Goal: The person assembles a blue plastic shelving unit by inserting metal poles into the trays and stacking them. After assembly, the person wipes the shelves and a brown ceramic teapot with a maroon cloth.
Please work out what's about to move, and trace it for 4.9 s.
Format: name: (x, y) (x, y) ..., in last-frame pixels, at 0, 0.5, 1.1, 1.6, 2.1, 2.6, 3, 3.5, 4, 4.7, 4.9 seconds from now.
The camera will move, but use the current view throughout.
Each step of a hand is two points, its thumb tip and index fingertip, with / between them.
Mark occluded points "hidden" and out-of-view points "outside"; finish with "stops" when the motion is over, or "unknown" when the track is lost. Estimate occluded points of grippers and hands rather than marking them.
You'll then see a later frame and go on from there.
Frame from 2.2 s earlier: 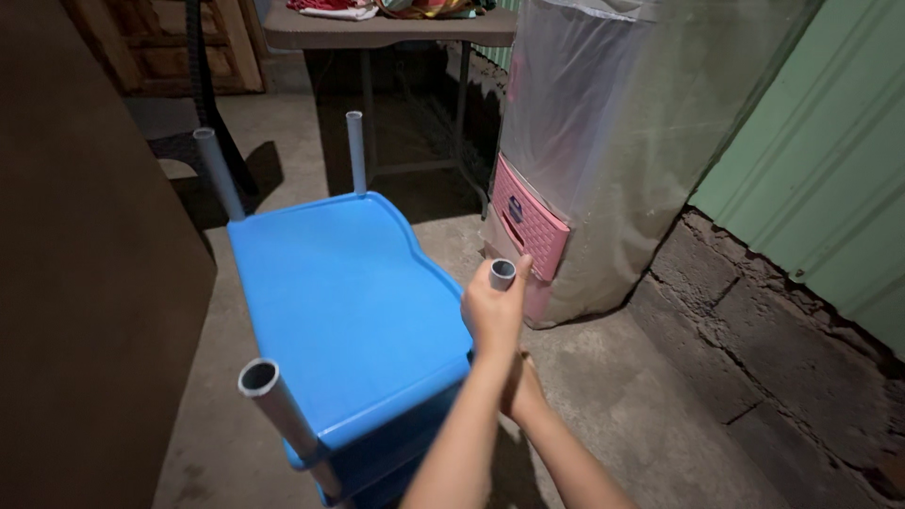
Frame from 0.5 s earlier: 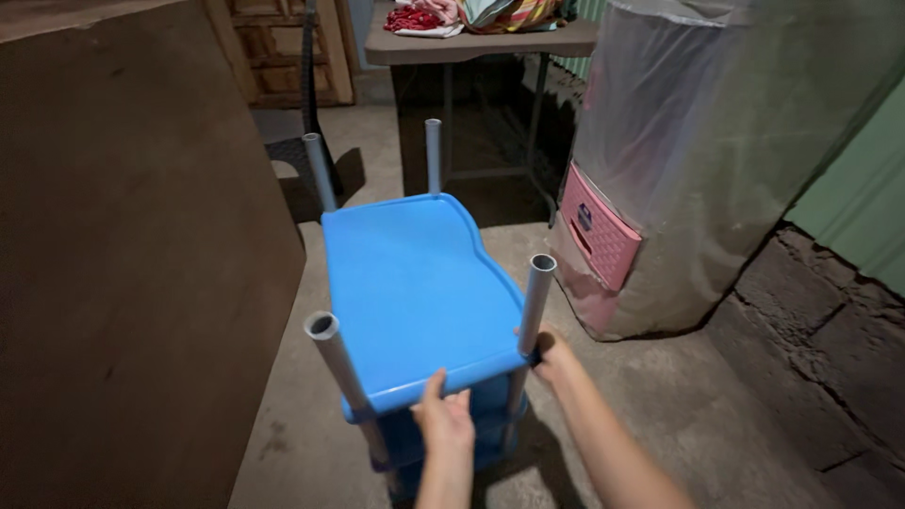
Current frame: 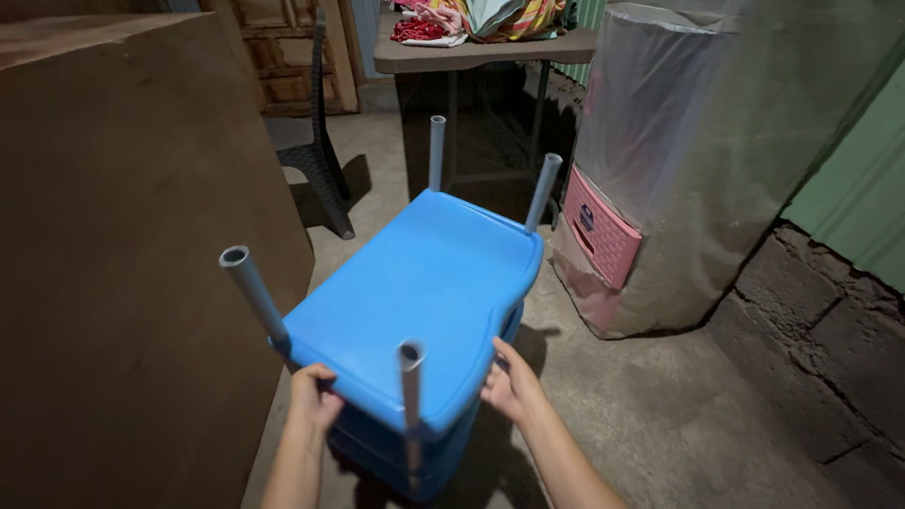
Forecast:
blue plastic shelving unit: (417, 318) (449, 323) (481, 317) (449, 244) stops
left hand: (331, 369)/(337, 355) (368, 378)/(355, 362) (333, 315)/(345, 315) (296, 268)/(305, 268) outside outside outside outside outside outside outside/(32, 105)
right hand: (496, 345)/(485, 351) (476, 355)/(477, 339) (498, 335)/(497, 344) (398, 219)/(399, 234) (173, 84)/(180, 119) outside outside outside outside outside outside

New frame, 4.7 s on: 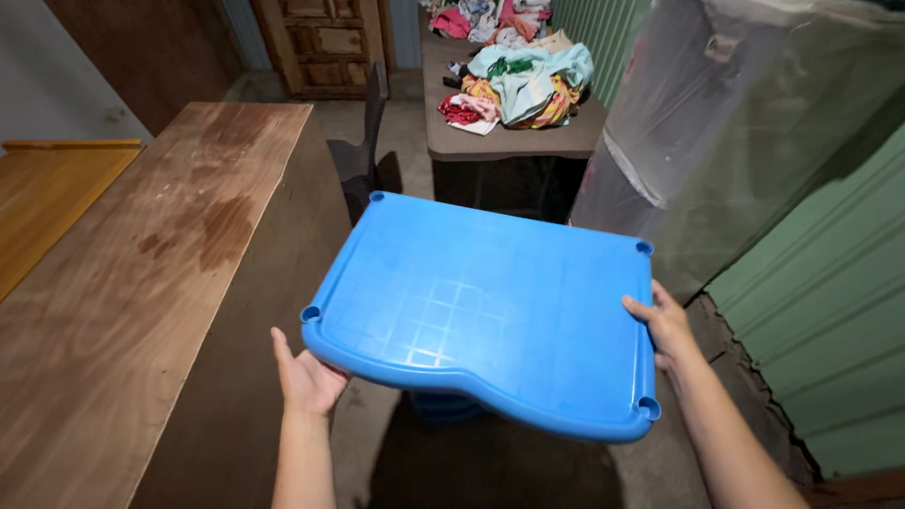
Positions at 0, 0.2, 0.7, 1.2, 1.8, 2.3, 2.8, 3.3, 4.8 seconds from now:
left hand: (287, 328)/(334, 312) (331, 340)/(341, 328) (387, 312)/(376, 306) (387, 331)/(399, 327) (398, 339)/(405, 331) (405, 342)/(405, 331) (404, 346)/(403, 334) (404, 348)/(405, 340) (399, 345)/(395, 329)
right hand: (623, 301)/(631, 281) (627, 296)/(628, 281) (615, 298)/(606, 304) (610, 312)/(605, 309) (595, 315)/(589, 313) (605, 310)/(600, 308) (600, 317)/(596, 314) (594, 320)/(587, 324) (590, 333)/(576, 331)

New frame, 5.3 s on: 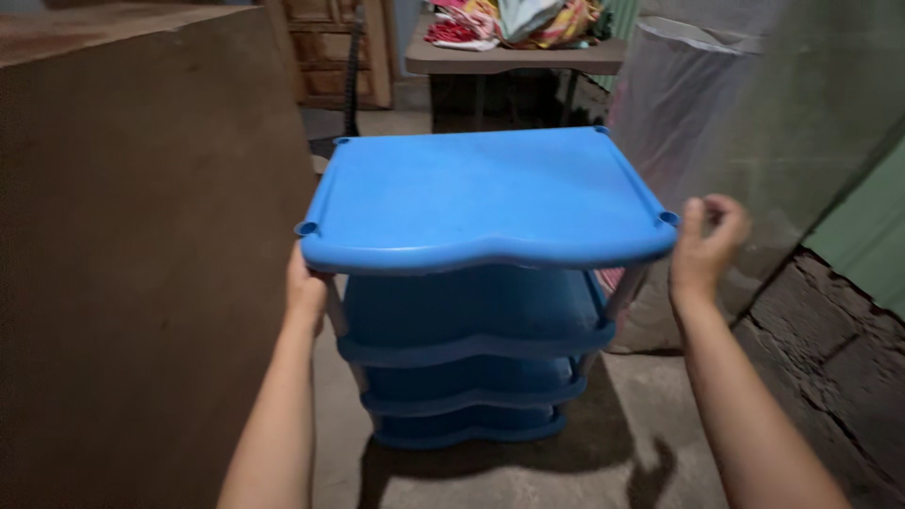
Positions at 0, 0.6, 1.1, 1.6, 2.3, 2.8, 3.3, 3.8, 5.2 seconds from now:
blue plastic shelving unit: (474, 346) (474, 346) (474, 346) (474, 346) (474, 346) (474, 346) (474, 346) (474, 346) (447, 372)
blue plastic tray: (481, 195) (500, 193) (499, 209) (504, 216) (503, 219) (501, 218) (500, 220) (488, 223) (551, 241)
gray metal pole: (334, 305) (354, 315) (373, 323) (380, 332) (376, 330) (365, 331) (363, 332) (361, 346) (569, 345)
left hand: (324, 255)/(326, 234) (371, 293)/(358, 250) (411, 306)/(403, 287) (414, 312)/(399, 277) (420, 314)/(411, 277) (413, 322)/(409, 273) (420, 316)/(411, 275) (427, 325)/(419, 304) (358, 222)/(388, 248)
right hand: (674, 199)/(685, 200) (430, 287)/(399, 253) (480, 309)/(453, 281) (478, 314)/(450, 282) (482, 317)/(455, 286) (482, 317)/(457, 290) (446, 332)/(420, 293) (449, 337)/(421, 302) (568, 388)/(526, 362)

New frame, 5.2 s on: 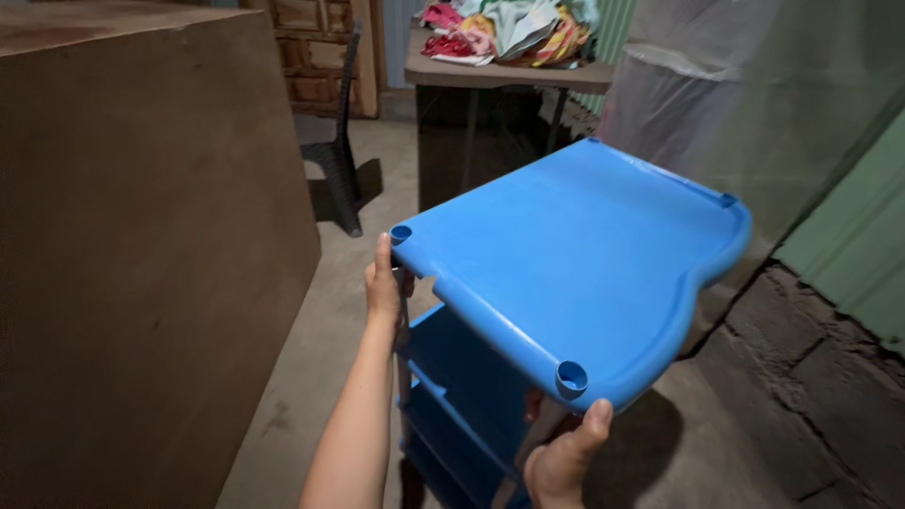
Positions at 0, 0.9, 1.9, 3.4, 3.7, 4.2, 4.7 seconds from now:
blue plastic shelving unit: (488, 389) (525, 391) (516, 420) (512, 363) (493, 350) (503, 370) (493, 364)
blue plastic tray: (580, 257) (541, 223) (545, 232) (517, 220) (546, 219) (524, 242) (520, 231)
left hand: (380, 239)/(408, 264) (457, 308)/(438, 294) (469, 314)/(459, 292) (512, 314)/(478, 309) (621, 302)/(555, 297) (334, 314)/(324, 312) (312, 237)/(344, 239)
right hand: (612, 401)/(560, 375) (628, 340)/(650, 334) (485, 317)/(456, 290) (617, 338)/(638, 312) (565, 387)/(582, 351) (644, 358)/(636, 387) (633, 365)/(626, 352)

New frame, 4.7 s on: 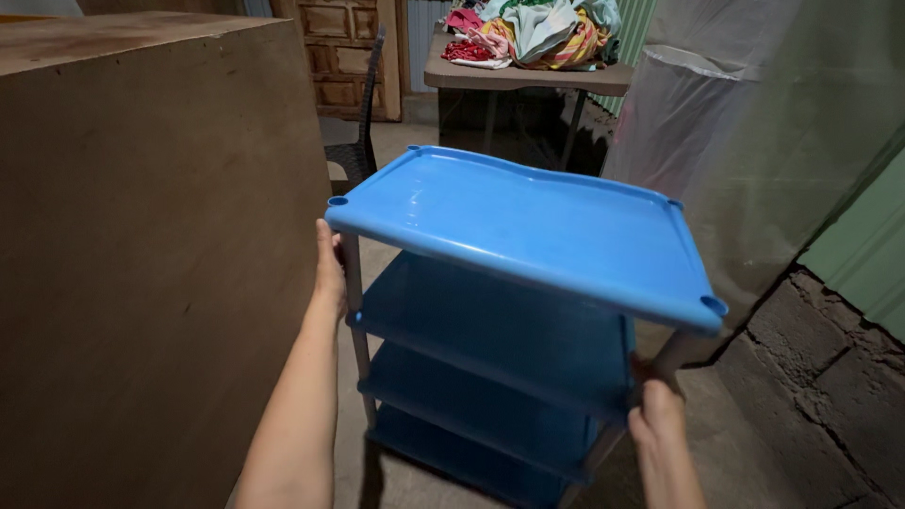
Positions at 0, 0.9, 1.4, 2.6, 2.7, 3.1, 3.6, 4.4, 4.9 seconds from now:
blue plastic shelving unit: (495, 361) (520, 365) (520, 365) (520, 365) (520, 365) (520, 365) (520, 365) (520, 365) (500, 371)
left hand: (322, 228)/(354, 233) (351, 286)/(384, 311) (337, 271)/(375, 296) (346, 271)/(384, 289) (351, 274)/(386, 287) (354, 273)/(385, 275) (337, 273)/(387, 278) (371, 263)/(366, 255) (366, 260)/(373, 260)
right hand: (641, 370)/(634, 357) (502, 291)/(505, 277) (434, 287)/(435, 273) (420, 307)/(412, 297) (447, 275)/(422, 276) (453, 260)/(434, 261) (455, 267)/(440, 276) (465, 322)/(456, 323) (498, 309)/(503, 258)

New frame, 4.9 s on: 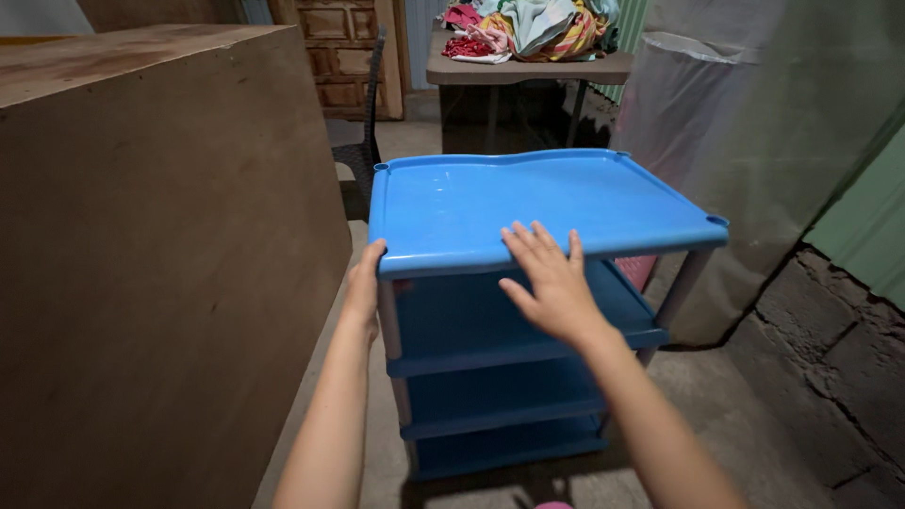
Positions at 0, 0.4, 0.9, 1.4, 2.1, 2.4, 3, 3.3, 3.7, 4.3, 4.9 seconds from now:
blue plastic shelving unit: (512, 346) (520, 352) (501, 340) (505, 360) (508, 353) (500, 366) (503, 341) (491, 312) outside stops
blue plastic tray: (530, 208) (537, 212) (514, 203) (539, 218) (535, 214) (528, 225) (489, 204) (479, 179) outside stops
left hand: (380, 244)/(386, 244) (389, 259)/(396, 262) (510, 289)/(510, 280) (387, 215)/(382, 214) (392, 229)/(406, 239) (387, 238)/(403, 250) (486, 264)/(480, 270) (429, 261)/(440, 261) (242, 222)/(256, 226) outside outside
right hand: (509, 284)/(511, 235) (578, 340)/(622, 342) (592, 290)/(588, 290) (591, 305)/(585, 304) (620, 291)/(603, 287) (614, 335)/(568, 336) (667, 229)/(667, 216) (500, 184)/(496, 162) (309, 183)/(302, 181) outside outside

